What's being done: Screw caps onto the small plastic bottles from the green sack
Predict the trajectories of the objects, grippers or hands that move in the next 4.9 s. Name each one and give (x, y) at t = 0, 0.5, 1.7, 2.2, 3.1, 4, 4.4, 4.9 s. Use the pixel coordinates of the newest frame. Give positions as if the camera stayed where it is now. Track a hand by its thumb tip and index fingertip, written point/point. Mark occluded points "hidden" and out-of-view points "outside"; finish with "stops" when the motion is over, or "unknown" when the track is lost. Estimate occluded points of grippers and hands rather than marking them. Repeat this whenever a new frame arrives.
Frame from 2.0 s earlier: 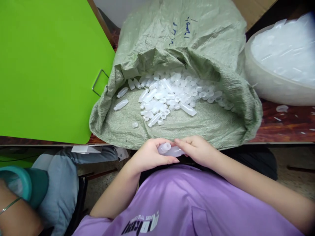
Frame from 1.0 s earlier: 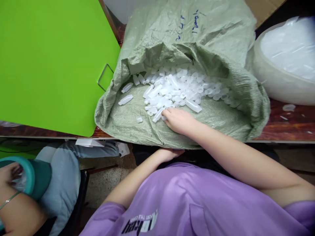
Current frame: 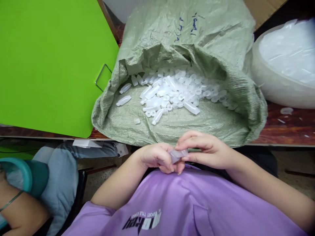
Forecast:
small translucent plastic bottle: (176, 155) (179, 162) (176, 157) (174, 158) hidden hidden hidden hidden
small translucent plastic bottle: (157, 117) (157, 117) (157, 117) (157, 117) (157, 117) (177, 148) (174, 160) (172, 148)
small white plastic cap: (185, 153) (191, 160) hidden hidden hidden hidden hidden hidden
small white plastic cap: hidden hidden hidden hidden hidden (184, 150) (179, 162) (182, 147)
left hand: (172, 172)/(179, 170) (174, 172)/(182, 176) (183, 175)/(173, 162) (179, 171)/(178, 171) (162, 150)/(170, 152) (181, 162)/(177, 158) (175, 177)/(166, 167) (173, 159)/(168, 158)
right hand: (186, 158)/(175, 151) (191, 168)/(182, 163) (180, 152)/(183, 157) (176, 155)/(182, 159) (164, 113)/(166, 110) (197, 156)/(185, 152) (194, 166)/(179, 162) (184, 150)/(183, 152)

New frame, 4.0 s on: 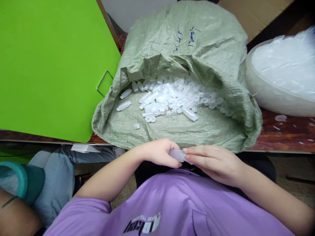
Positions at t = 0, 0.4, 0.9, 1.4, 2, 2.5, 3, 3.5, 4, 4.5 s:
small translucent plastic bottle: (176, 155) (173, 167) (171, 155) (170, 161) (167, 159) (164, 157) hidden hidden hidden hidden
small translucent plastic bottle: hidden hidden hidden hidden hidden hidden hidden hidden (163, 115) (175, 147)
small white plastic cap: (183, 156) (178, 168) (181, 153) (180, 160) (176, 157) hidden hidden hidden hidden hidden
small white plastic cap: hidden hidden hidden hidden hidden hidden hidden (181, 124) (183, 124) (185, 149)
left hand: (180, 168)/(176, 165) (174, 184)/(165, 174) (172, 166)/(167, 164) (173, 175)/(165, 171) (170, 173)/(162, 169) (166, 163)/(167, 164) (175, 177)/(176, 167) (155, 115)/(154, 110) (166, 118)/(163, 102) (177, 139)/(167, 145)
right hand: (196, 162)/(184, 159) (193, 173)/(178, 169) (183, 156)/(182, 158) (176, 166)/(176, 158) (165, 166)/(166, 153) (162, 148)/(169, 156) (165, 116)/(170, 111) (175, 124)/(172, 117) (182, 130)/(181, 121) (195, 159)/(185, 165)

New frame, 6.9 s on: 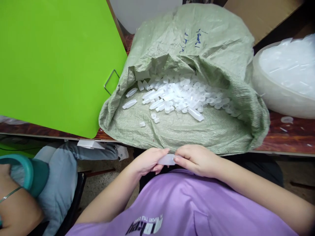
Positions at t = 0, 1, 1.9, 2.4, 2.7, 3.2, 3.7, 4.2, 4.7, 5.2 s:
small translucent plastic bottle: (129, 104) (134, 102) (176, 143) (176, 145) (172, 153) (174, 147) (173, 150) (173, 160) hidden hidden
small white plastic cap: (142, 124) hidden (184, 144) (187, 145) (182, 154) (184, 148) (182, 150) hidden hidden hidden
small white plastic cap: hidden hidden hidden hidden hidden hidden hidden hidden (162, 124) (185, 132)
left hand: (170, 148)/(166, 164) (132, 104)/(132, 99) (176, 135)/(168, 143) (175, 135)/(169, 144) (178, 142)/(174, 154) (173, 138)/(169, 146) (172, 141)/(167, 151) (176, 163)/(175, 160) (154, 105)/(153, 104) (161, 109)/(157, 100)
right hand: (175, 157)/(181, 163) (147, 131)/(145, 126) (185, 149)/(182, 142) (181, 148)/(181, 143) (191, 159)/(180, 160) (183, 152)/(179, 146) (178, 153)/(180, 155) (163, 126)/(163, 122) (162, 126)/(159, 121) (184, 137)/(181, 130)

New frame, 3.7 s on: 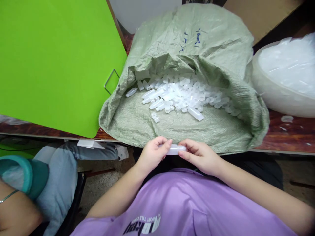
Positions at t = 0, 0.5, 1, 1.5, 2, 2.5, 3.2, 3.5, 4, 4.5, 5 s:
small translucent plastic bottle: (173, 149) (173, 160) hidden hidden hidden hidden hidden hidden hidden hidden hidden
small translucent plastic bottle: hidden hidden hidden hidden (180, 129) (183, 135) (184, 135) (183, 135) (181, 135) (177, 136) (196, 134)
small translucent plastic bottle: hidden hidden hidden hidden (183, 138) (188, 145) (188, 143) (186, 144) (183, 145) (182, 146) (169, 144)
small white plastic cap: hidden hidden (162, 124) (185, 131) (196, 123) (189, 135) (189, 135) (187, 135) (186, 135) (195, 132) (207, 129)
left hand: (173, 140)/(167, 151) (176, 162)/(175, 160) (155, 105)/(154, 104) (161, 109)/(157, 100) (175, 142)/(180, 129) (177, 143)/(183, 135) (177, 139)/(180, 134) (176, 141)/(179, 135) (174, 142)/(178, 137) (171, 142)/(175, 135) (162, 141)/(167, 125)
right hand: (178, 153)/(180, 154) (164, 126)/(163, 122) (162, 125)/(159, 121) (185, 136)/(181, 129) (193, 128)/(191, 118) (189, 134)/(192, 140) (188, 133)/(186, 134) (187, 134)/(186, 133) (182, 139)/(184, 137) (178, 132)/(184, 141) (200, 131)/(199, 129)

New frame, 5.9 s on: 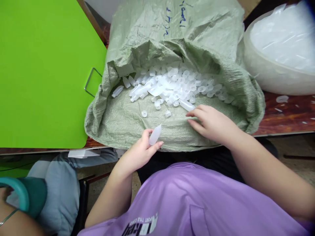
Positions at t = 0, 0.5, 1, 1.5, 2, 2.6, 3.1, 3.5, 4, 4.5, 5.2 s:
small translucent plastic bottle: (155, 135) (141, 124) (155, 120) (160, 120) (171, 128) (173, 133) (171, 130) (169, 134) (172, 147) (156, 162) hidden
small white plastic cap: (168, 113) (170, 122) (172, 128) (176, 126) (186, 128) (187, 135) (183, 130) (183, 135) (186, 146) (164, 164) hidden
left hand: (162, 142)/(156, 134) (149, 123)/(158, 122) (164, 119)/(169, 108) (170, 118)/(172, 108) (167, 123)/(169, 114) (173, 131)/(172, 131) (166, 129)/(166, 129) (164, 131)/(166, 132) (171, 143)/(168, 146) (151, 155)/(153, 159) (134, 94)/(137, 100)
right hand: (188, 121)/(186, 118) (167, 127)/(164, 120) (171, 133)/(172, 128) (173, 130)/(172, 125) (180, 134)/(180, 127) (185, 131)/(181, 138) (182, 137)/(180, 127) (182, 134)/(182, 142) (181, 146)/(189, 153) (158, 140)/(164, 139) (159, 131)/(156, 125)

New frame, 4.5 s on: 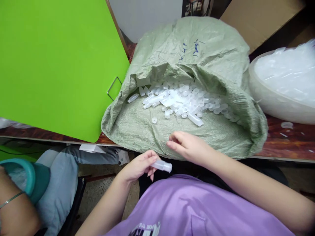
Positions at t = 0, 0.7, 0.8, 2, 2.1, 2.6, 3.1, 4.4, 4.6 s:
small translucent plastic bottle: hidden hidden hidden (186, 146) (183, 141) (177, 150) (171, 164) hidden hidden
small white plastic cap: (155, 121) hidden hidden (194, 146) (192, 142) (184, 149) hidden hidden hidden
left hand: (157, 157)/(158, 162) (150, 102)/(151, 107) (154, 94)/(154, 95) (181, 155)/(181, 153) (180, 151)/(180, 150) (183, 158)/(174, 158) (176, 181)/(169, 175) (151, 104)/(151, 103) (153, 106)/(146, 90)
right hand: (166, 144)/(170, 145) (167, 136)/(165, 131) (170, 142)/(166, 138) (192, 143)/(192, 155) (191, 142)/(190, 149) (182, 153)/(186, 157) (173, 171)/(180, 166) (176, 131)/(170, 123) (182, 133)/(179, 125)

